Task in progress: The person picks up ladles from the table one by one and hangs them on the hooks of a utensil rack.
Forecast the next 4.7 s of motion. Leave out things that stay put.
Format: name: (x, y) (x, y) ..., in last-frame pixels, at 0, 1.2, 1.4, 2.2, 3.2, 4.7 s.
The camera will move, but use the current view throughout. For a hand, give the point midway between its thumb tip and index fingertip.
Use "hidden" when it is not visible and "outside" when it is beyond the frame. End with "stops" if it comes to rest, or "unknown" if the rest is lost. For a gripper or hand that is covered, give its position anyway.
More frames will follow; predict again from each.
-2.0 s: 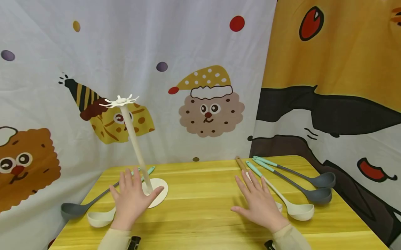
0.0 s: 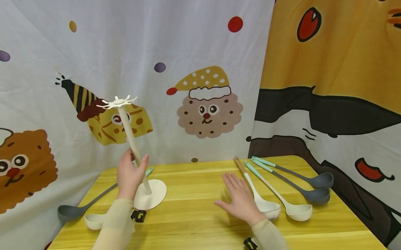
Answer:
white utensil rack: (134, 147) (154, 147) (163, 146) (189, 145) (205, 143) (213, 146)
left hand: (142, 153) (159, 156) (169, 155) (195, 153) (210, 154) (218, 157)
right hand: (220, 188) (220, 188) (222, 187) (235, 171) (246, 162) (247, 175)

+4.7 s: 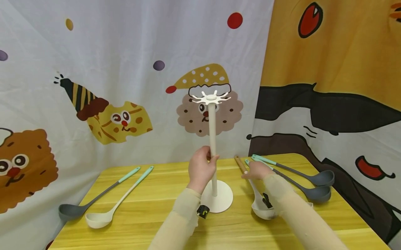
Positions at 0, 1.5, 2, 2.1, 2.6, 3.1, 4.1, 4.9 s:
white ladle with wooden handle: (253, 185) (254, 186) (251, 186) (251, 185) (247, 177) (246, 167) (246, 148) (245, 136)
right hand: (247, 173) (252, 183) (251, 182) (251, 181) (246, 178) (246, 168) (247, 150) (244, 141)

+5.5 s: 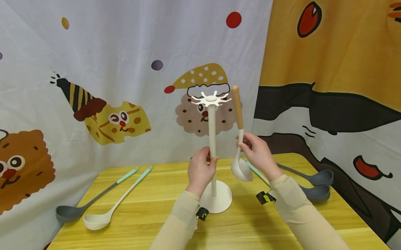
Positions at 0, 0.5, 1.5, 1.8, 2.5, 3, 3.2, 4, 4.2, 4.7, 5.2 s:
white ladle with wooden handle: (241, 136) (237, 136) (232, 139) (231, 139) (229, 140) (226, 139) stops
right hand: (239, 141) (236, 142) (230, 144) (229, 145) (226, 147) (229, 146) (230, 146) (236, 151) (238, 153) (243, 157) unknown

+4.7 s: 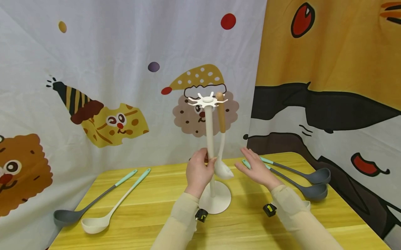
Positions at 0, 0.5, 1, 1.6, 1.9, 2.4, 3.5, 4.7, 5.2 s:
white ladle with mint handle: (249, 166) (249, 166) (249, 166) (249, 166) (249, 166) (249, 166) (249, 166) (266, 182) (266, 182)

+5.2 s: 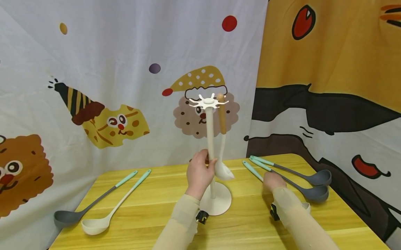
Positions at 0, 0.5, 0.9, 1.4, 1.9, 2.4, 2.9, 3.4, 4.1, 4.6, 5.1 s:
white ladle with mint handle: (267, 184) (265, 182) (263, 181) (259, 175) (256, 169) (253, 163) (251, 156) (250, 150) (244, 145) (241, 146) (237, 146)

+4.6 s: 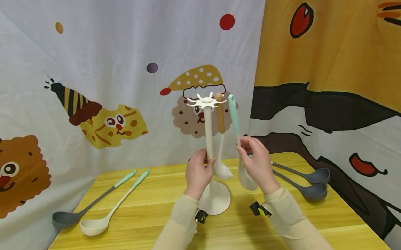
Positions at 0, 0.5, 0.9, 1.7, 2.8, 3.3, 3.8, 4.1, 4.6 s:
white ladle with mint handle: (239, 145) (235, 146) (234, 146) (228, 150) (225, 151) stops
right hand: (239, 146) (235, 147) (234, 148) (228, 151) (230, 154) (232, 156) (235, 158) (237, 159) (239, 160)

